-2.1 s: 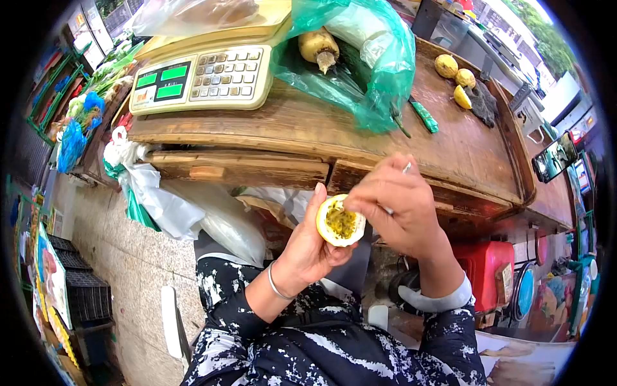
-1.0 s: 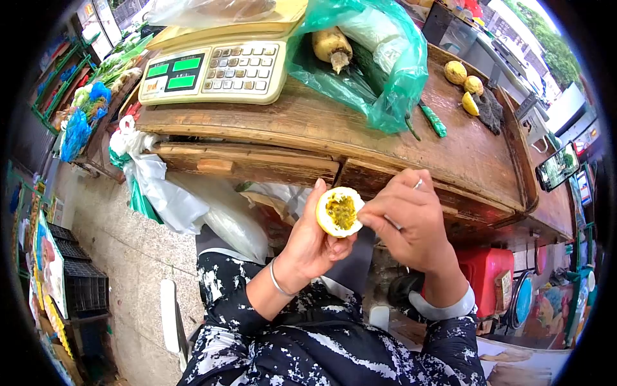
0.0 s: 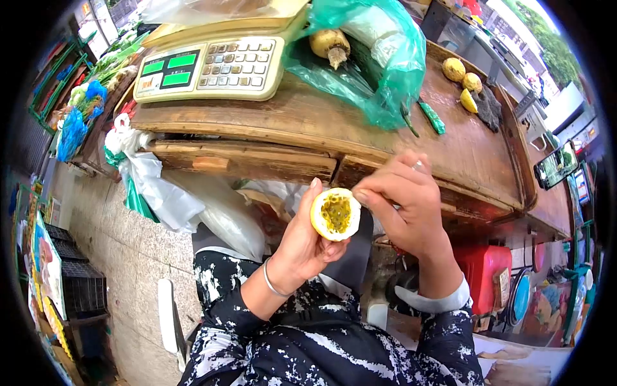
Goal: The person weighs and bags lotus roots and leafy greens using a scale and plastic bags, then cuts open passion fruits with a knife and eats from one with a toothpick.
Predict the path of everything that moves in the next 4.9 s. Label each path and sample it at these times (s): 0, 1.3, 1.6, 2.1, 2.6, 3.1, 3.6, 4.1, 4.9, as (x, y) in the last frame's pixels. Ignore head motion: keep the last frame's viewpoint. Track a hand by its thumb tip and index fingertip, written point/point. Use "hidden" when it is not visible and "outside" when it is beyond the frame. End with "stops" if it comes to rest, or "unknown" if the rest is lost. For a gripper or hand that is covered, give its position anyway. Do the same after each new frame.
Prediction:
cut-open passion fruit: (335, 214) (405, 363) (378, 328) (343, 217) (349, 221) (341, 212) (340, 211) (340, 210) (329, 206)
wooden toothpick: hidden hidden (464, 342) (375, 200) (373, 192) (374, 207) (364, 192) (355, 186) (338, 202)
left hand: (309, 179)/(348, 211) (244, 335)/(433, 344) (259, 204)/(416, 295) (295, 169)/(368, 191) (307, 173)/(368, 199) (303, 170)/(360, 193) (302, 168)/(354, 193) (304, 168)/(351, 196) (296, 167)/(344, 185)
right hand: (361, 200)/(365, 197) outside (502, 330)/(502, 320) (397, 202)/(409, 191) (390, 187)/(399, 183) (397, 194)/(406, 194) (382, 180)/(390, 183) (371, 179)/(382, 182) (351, 216)/(362, 213)

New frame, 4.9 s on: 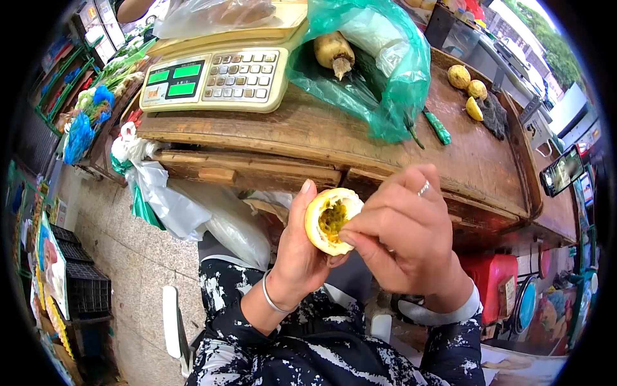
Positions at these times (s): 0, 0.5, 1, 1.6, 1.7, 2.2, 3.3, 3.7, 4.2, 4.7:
cut-open passion fruit: (333, 221) (333, 223) (326, 222) (332, 245) (335, 275) outside (214, 313) (190, 289) (185, 272) (236, 240)
wooden toothpick: (342, 217) (331, 227) (339, 247) (365, 229) (381, 252) hidden (317, 275) stops
left hand: (300, 181)/(348, 200) (302, 183)/(346, 200) (290, 182)/(343, 200) (289, 190)/(347, 215) (291, 197)/(362, 242) (258, 367)/(397, 367) (183, 217)/(266, 282) (166, 205)/(231, 265) (165, 196)/(228, 256) (211, 185)/(260, 218)
right hand: (353, 233)/(364, 230) (350, 238)/(356, 233) (364, 250)/(364, 243) (383, 234)/(393, 225) (392, 265)/(403, 250) outside (236, 33)/outside (237, 34)/(248, 2) (336, 49)/(366, 17) (299, 131)/(277, 118)

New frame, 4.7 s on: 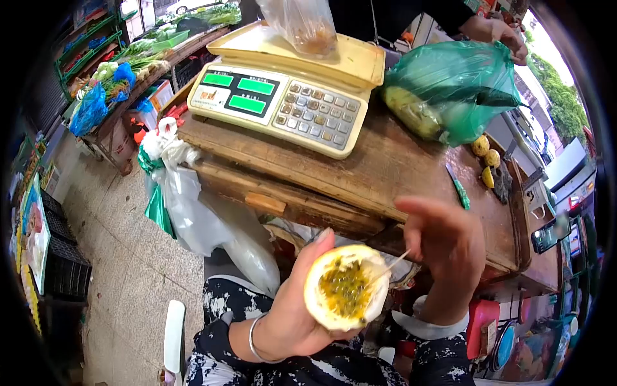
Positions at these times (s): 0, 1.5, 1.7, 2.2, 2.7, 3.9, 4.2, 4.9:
cut-open passion fruit: (346, 287) (407, 272) (411, 268) (418, 276) (480, 350) (479, 349) (455, 320) (425, 282)
wooden toothpick: (391, 265) (435, 280) (428, 285) (444, 277) hidden (509, 351) (497, 314) (454, 289)
left hand: (312, 230)/(377, 271) (385, 231)/(426, 260) (394, 228)/(424, 253) (401, 229)/(432, 257) (465, 334)/(467, 343) (454, 281)/(487, 337) (454, 243)/(466, 304) (402, 225)/(442, 256)
right hand: (466, 234)/(400, 191) (446, 285)/(458, 276) (439, 290)/(453, 281) (455, 282)/(468, 273) (502, 363)/(513, 359) (507, 359)/(524, 335) (504, 332)/(513, 308) (458, 293)/(473, 278)

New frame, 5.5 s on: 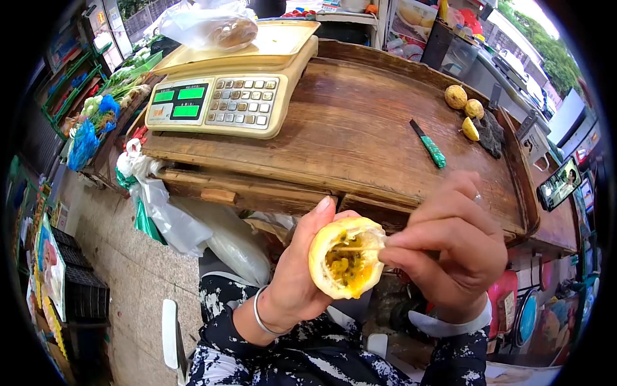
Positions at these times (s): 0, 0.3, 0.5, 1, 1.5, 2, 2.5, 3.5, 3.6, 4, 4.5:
cut-open passion fruit: (348, 257) (346, 256) (342, 258) (341, 255) (340, 256) (353, 300) (400, 364) (390, 297) (418, 244) (500, 177) (495, 163)
wooden toothpick: (359, 249) (373, 253) (361, 256) (370, 260) (364, 245) (385, 298) (405, 292) (442, 279) hidden hidden hidden
left hand: (313, 197)/(365, 226) (314, 198)/(364, 226) (306, 196)/(361, 225) (303, 194)/(357, 219) (299, 196)/(356, 222) (316, 212)/(385, 271) (299, 309)/(403, 360) (329, 205)/(416, 247) (365, 191)/(422, 220) (481, 155)/(486, 175) (373, 126)/(379, 133)
right hand: (381, 259)/(404, 244) (388, 263)/(411, 247) (379, 265)/(401, 249) (388, 260)/(410, 245) (376, 264)/(395, 243) (399, 322)/(422, 292) outside (453, 285)/(467, 270) (449, 231)/(454, 228) (501, 177)/(500, 183) (508, 181)/(507, 187)

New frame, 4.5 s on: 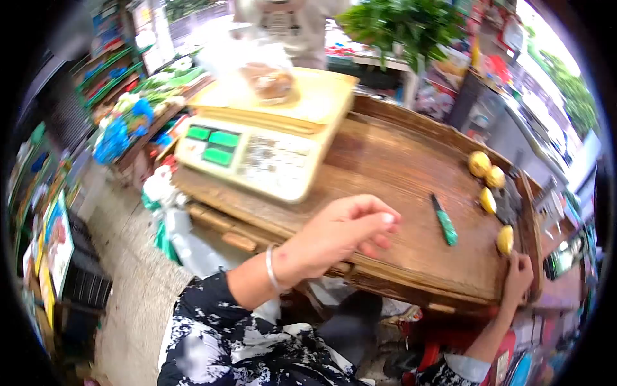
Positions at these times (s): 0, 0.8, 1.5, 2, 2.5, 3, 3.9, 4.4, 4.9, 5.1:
clear plastic bag of lotus root: (253, 68) (253, 68) (249, 70) (150, 89) (108, 170) (139, 119) (402, 195) (407, 184) (409, 180) (409, 180)
left hand: (392, 220)/(396, 223) (226, 185)/(240, 191) (245, 63)/(253, 73) (150, 80)/(165, 89) (111, 158)/(119, 170) (117, 142)/(145, 110) (151, 230)/(152, 235) (166, 233)/(170, 237) (164, 222)/(168, 230) (149, 216)/(155, 224)
right hand: (516, 253)/(514, 259) (546, 274)/(536, 274) (255, 65)/(269, 79) (135, 123)/(163, 93) (233, 197)/(253, 148) (102, 145)/(148, 119) (393, 156)/(417, 175) (407, 176)/(428, 188) (411, 200)/(425, 197) (282, 239)/(288, 232)

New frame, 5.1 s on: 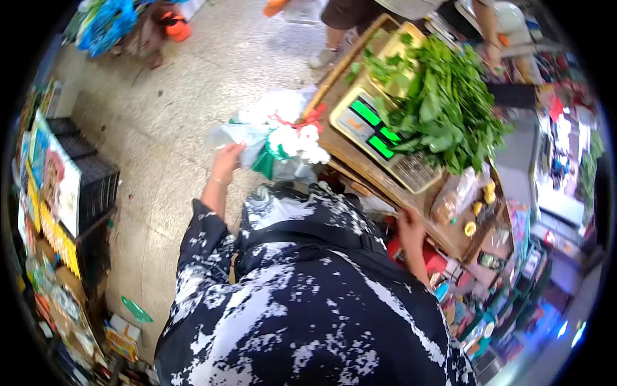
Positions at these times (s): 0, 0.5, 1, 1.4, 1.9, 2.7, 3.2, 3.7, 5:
empty green plastic bag: hidden hidden hidden hidden (263, 154) (261, 149) (264, 157) (250, 177) (277, 223)
left hand: (244, 144)/(244, 145) (257, 144)/(253, 142) (237, 136)/(231, 138) (240, 106)/(239, 95) (258, 128)/(249, 121) (250, 148)/(246, 139) (261, 143)/(261, 140) (269, 159)/(265, 159) (98, 156)/(80, 146)
right hand: (402, 215)/(402, 208) (367, 212)/(370, 200) (366, 223)/(364, 211) (365, 209)/(363, 195) (365, 211)/(364, 198) (368, 220)/(366, 207) (363, 216)/(364, 204) (360, 217)/(358, 204) (314, 191)/(310, 183)

